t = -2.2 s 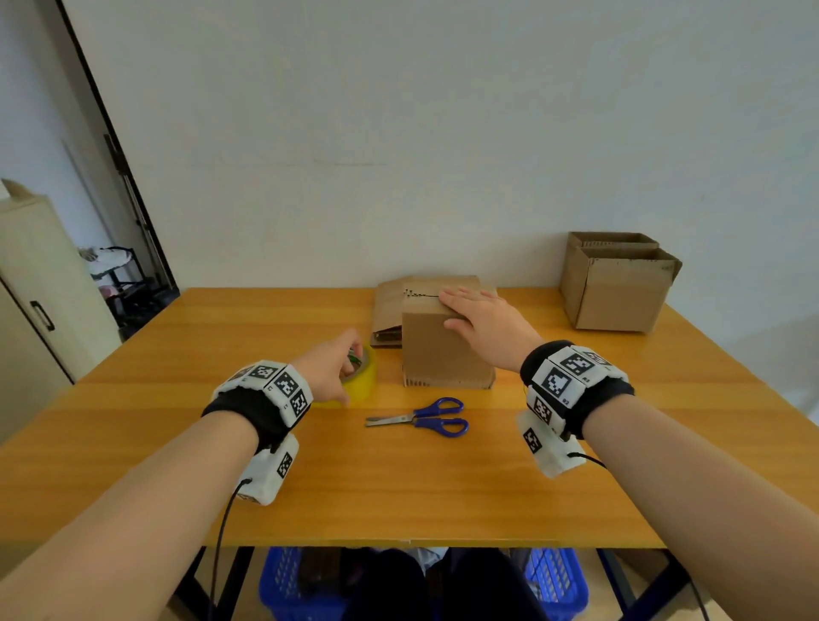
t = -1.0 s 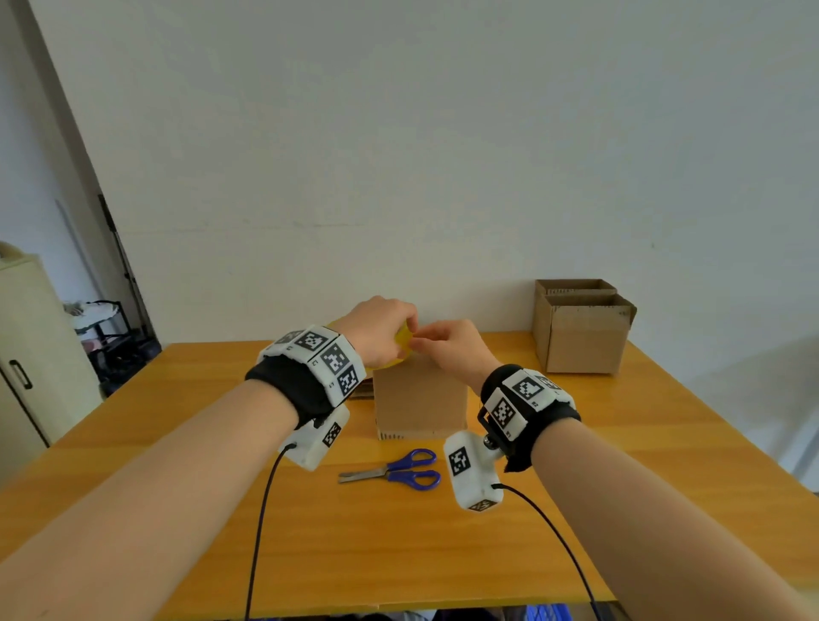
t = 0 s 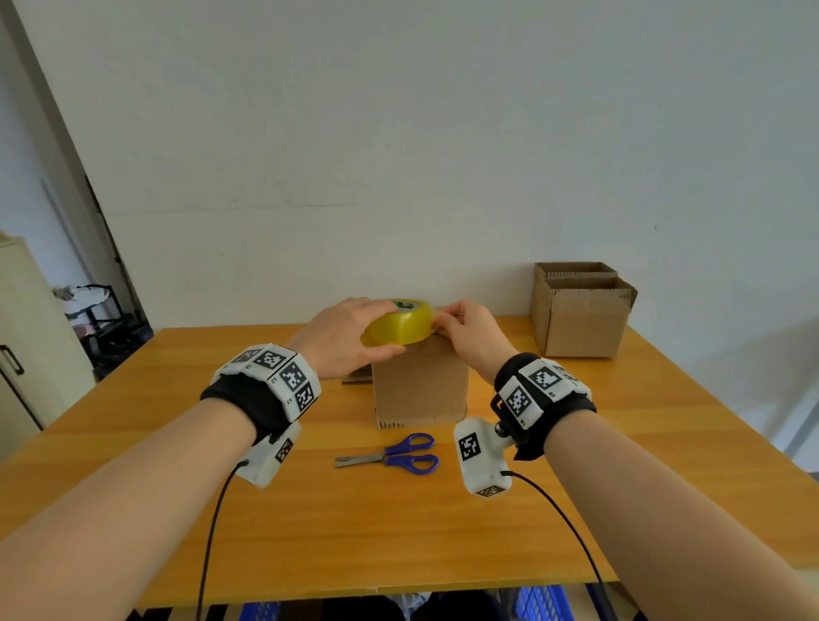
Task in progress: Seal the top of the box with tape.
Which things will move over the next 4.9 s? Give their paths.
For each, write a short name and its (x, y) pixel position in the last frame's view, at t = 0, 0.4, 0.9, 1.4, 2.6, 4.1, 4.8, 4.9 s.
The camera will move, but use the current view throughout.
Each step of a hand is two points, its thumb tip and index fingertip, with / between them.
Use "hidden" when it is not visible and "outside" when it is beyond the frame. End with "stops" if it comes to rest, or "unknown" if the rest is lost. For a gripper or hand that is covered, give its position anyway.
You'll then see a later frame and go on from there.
yellow tape roll: (398, 323) (397, 307) (405, 298) (410, 291) (404, 289) (404, 297) stops
left hand: (404, 346)/(400, 308) (404, 320)/(378, 291) (385, 300)/(365, 265) (394, 282)/(379, 278) (378, 278)/(371, 294) (388, 288)/(377, 273) (394, 304)/(374, 270) (394, 303)/(378, 278)
right hand: (437, 312)/(437, 314) (450, 307)/(443, 308) (456, 309)/(442, 316) (453, 307)/(435, 317) (469, 308)/(460, 315) (460, 342)/(459, 360) (424, 326)/(440, 319) (408, 352)/(430, 308)

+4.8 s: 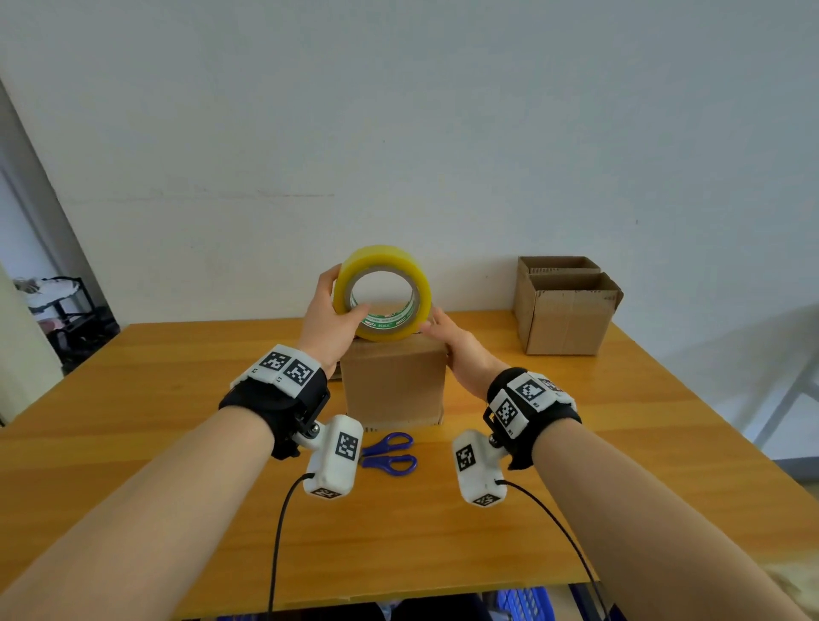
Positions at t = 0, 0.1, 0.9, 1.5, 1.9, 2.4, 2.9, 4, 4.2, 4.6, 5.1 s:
yellow tape roll: (383, 293) (381, 294) (380, 294) (307, 301) (294, 311) (293, 320) (293, 321) (298, 324) (282, 332) (293, 367) (284, 385)
small brown cardboard box: (394, 380) (393, 380) (385, 381) (382, 377) (381, 376) (381, 377) (380, 376) (378, 379) (377, 380) (389, 379) (393, 378)
left hand: (370, 299)/(349, 264) (370, 299)/(354, 273) (349, 287)/(345, 276) (269, 285)/(273, 270) (257, 299)/(265, 281) (256, 311)/(263, 294) (258, 311)/(266, 295) (263, 309)/(274, 291) (247, 321)/(264, 299) (292, 357)/(279, 341) (318, 347)/(312, 340)
right hand: (401, 323)/(420, 314) (384, 350)/(409, 303) (392, 378)/(402, 315) (390, 378)/(406, 309) (389, 377)/(405, 309) (387, 376)/(400, 308) (388, 375)/(399, 311) (327, 365)/(336, 311) (329, 364)/(337, 311) (345, 362)/(349, 310) (351, 361)/(352, 313)

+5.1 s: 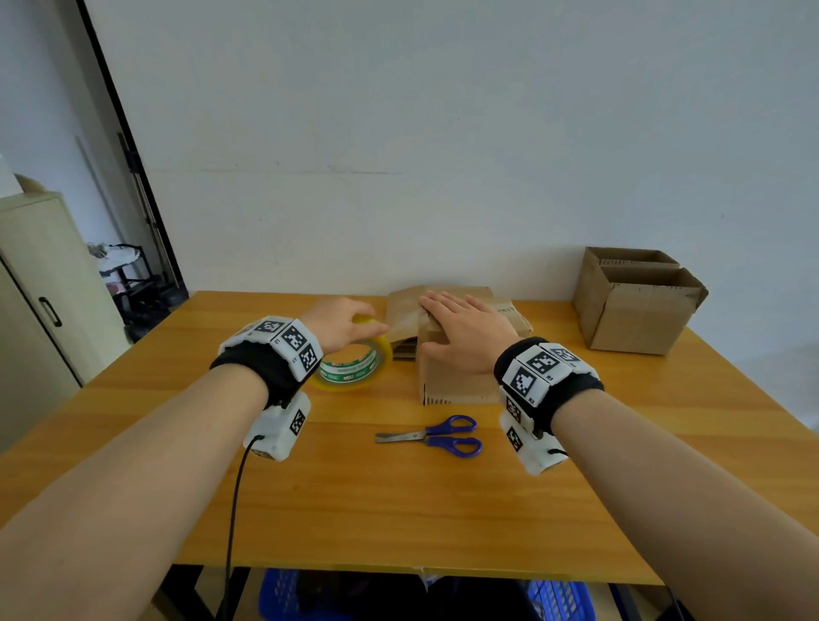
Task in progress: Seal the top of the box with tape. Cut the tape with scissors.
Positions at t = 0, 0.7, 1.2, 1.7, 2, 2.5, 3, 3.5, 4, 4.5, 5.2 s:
yellow tape roll: (352, 359) (357, 379) (351, 383) (346, 384) (349, 384) (348, 389) (349, 392) (349, 390) (346, 391) (332, 389) (333, 387)
blue-handled scissors: (434, 435) (434, 435) (432, 435) (445, 411) (437, 374) (428, 370) (417, 368) (418, 360) (422, 362) (433, 365) (424, 363)
left hand: (388, 324)/(379, 316) (393, 343)/(355, 354) (398, 356)/(370, 354) (378, 353)/(381, 342) (394, 349)/(379, 339) (400, 358)/(379, 339) (395, 349)/(374, 332) (395, 349)/(372, 331) (390, 350)/(369, 334) (370, 351)/(359, 333) (358, 336)/(361, 339)
right hand: (420, 340)/(421, 293) (432, 393)/(435, 393) (463, 437)/(462, 421) (462, 421)/(463, 428) (435, 378)/(452, 407) (418, 363)/(434, 405) (409, 361)/(421, 403) (409, 362)/(423, 396) (416, 367)/(426, 393) (426, 371)/(436, 396) (416, 370)/(423, 393)

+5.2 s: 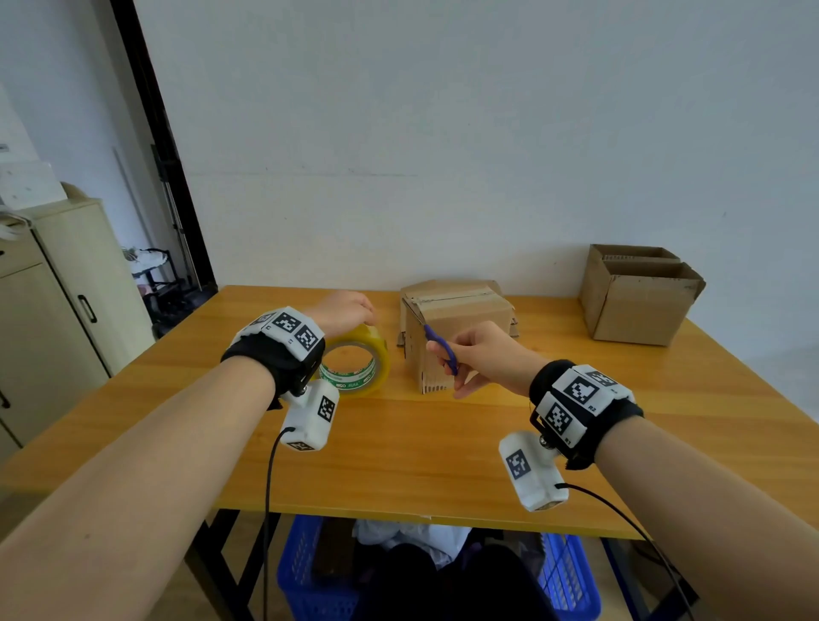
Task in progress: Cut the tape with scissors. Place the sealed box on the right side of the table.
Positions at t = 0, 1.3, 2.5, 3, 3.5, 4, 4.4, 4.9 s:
yellow tape roll: (352, 361) (373, 384) (384, 380) stops
blue-handled scissors: (434, 338) (434, 350) (457, 402) (452, 402) (448, 403) (442, 409) stops
left hand: (375, 317)/(377, 321) (397, 396)/(384, 345) (430, 317)/(429, 300) (435, 320)/(428, 291) (427, 315)/(431, 284) (434, 318)/(427, 287) (451, 322)/(438, 271) (449, 317)/(436, 280)
right hand: (427, 344)/(433, 365) (425, 360)/(448, 376) (464, 417)/(477, 399) (467, 404)/(468, 398) (468, 395)/(464, 398) (461, 395)/(456, 397) (454, 298)/(450, 271) (458, 302)/(462, 280)

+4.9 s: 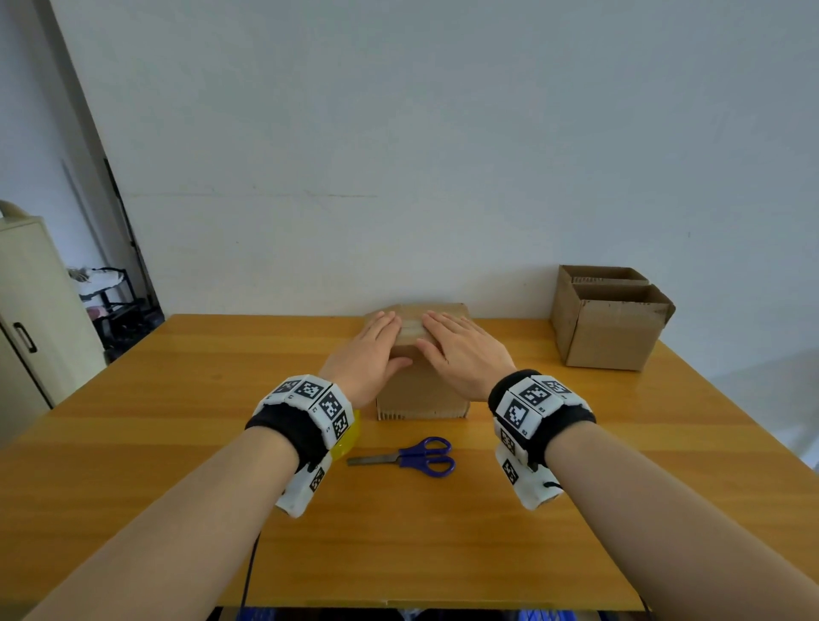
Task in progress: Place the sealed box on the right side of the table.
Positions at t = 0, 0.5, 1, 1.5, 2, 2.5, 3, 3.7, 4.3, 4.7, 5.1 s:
small brown cardboard box: (421, 370) (423, 370) (421, 369) (421, 367) (428, 363) (457, 350) (524, 341) (646, 363) (644, 366) (648, 366) (658, 358)
left hand: (411, 354)/(398, 312) (412, 358)/(382, 310) (407, 320)/(375, 309) (382, 316)/(397, 345) (379, 289)/(386, 334) (419, 316)/(427, 330) (486, 307)/(494, 314) (622, 318)/(618, 328) (621, 331)/(610, 323) (555, 323)/(554, 310) (441, 336)/(443, 328)
right hand: (420, 338)/(425, 311) (417, 341)/(459, 309) (419, 318)/(459, 307) (451, 312)/(451, 338) (481, 305)/(476, 359) (512, 335)/(505, 328) (582, 334)/(579, 305) (722, 325)/(706, 321) (712, 346)/(711, 327) (679, 331)/(677, 314) (557, 325)/(554, 312)

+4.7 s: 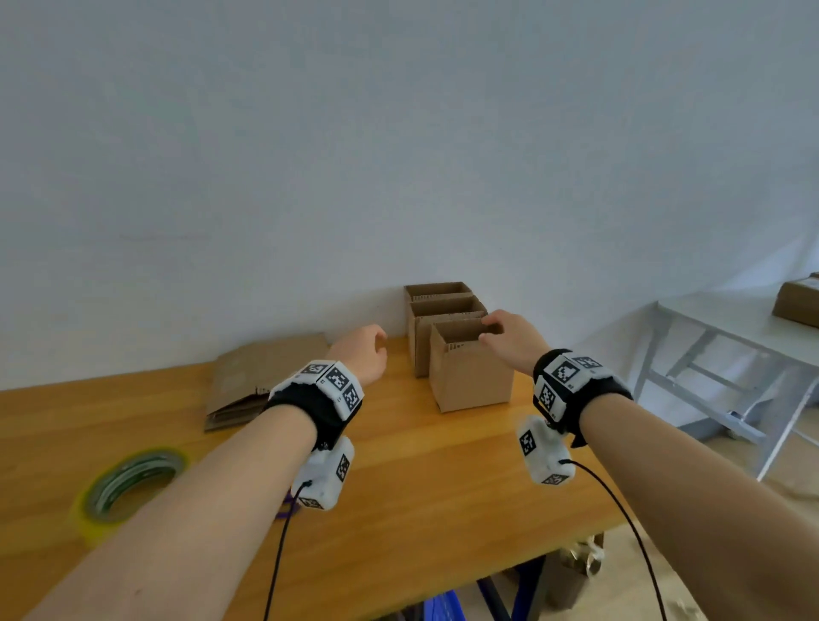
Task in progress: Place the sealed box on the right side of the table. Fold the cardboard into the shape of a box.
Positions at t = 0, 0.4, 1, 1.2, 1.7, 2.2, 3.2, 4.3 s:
foldable brown cardboard box blank: (266, 370) (266, 370) (266, 370) (258, 361) (260, 354) (265, 350) (292, 400) (273, 405)
left hand: (383, 343)/(385, 330) (275, 373)/(282, 364) (208, 387)/(201, 396) (218, 381)/(207, 392) (232, 382)/(209, 381) (235, 381)/(214, 366) (249, 427)/(224, 394) (220, 371)/(231, 380)
right hand: (480, 334)/(481, 320) (385, 345)/(386, 332) (311, 355)/(320, 348) (303, 358)/(321, 351) (301, 348)/(323, 339) (323, 350)/(340, 326) (347, 402)/(362, 375) (330, 390)/(333, 366)

